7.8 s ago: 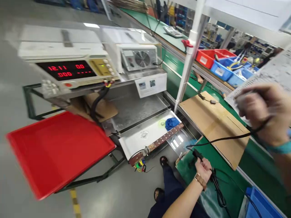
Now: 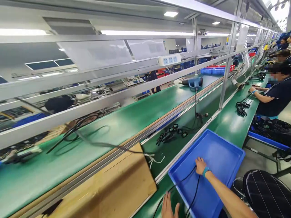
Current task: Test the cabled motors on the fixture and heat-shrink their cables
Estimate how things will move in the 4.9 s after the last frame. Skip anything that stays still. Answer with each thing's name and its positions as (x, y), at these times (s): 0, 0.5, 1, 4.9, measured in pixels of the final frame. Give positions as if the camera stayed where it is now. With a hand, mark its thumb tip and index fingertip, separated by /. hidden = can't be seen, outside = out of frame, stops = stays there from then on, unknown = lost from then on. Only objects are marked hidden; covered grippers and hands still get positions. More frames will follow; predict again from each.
bunch of black cabled motors: (174, 132) (174, 132) (174, 132) (184, 135)
right hand: (199, 167)/(195, 161) (209, 181)/(204, 177) (205, 115)/(206, 113) unknown

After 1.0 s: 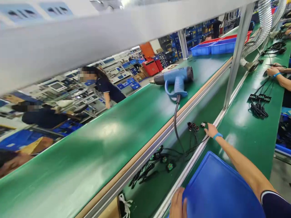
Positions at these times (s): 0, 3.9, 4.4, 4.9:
bunch of black cabled motors: (165, 159) (177, 166) (182, 189) (180, 180)
left hand: (183, 199)/(184, 189) (158, 184)/(163, 180) (173, 209)/(178, 207) (186, 180)/(187, 180)

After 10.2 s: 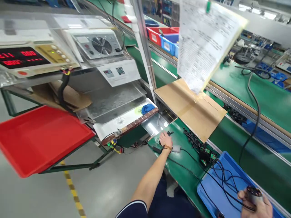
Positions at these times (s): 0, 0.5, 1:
small motor with black cable: (182, 151) (149, 141) (105, 133)

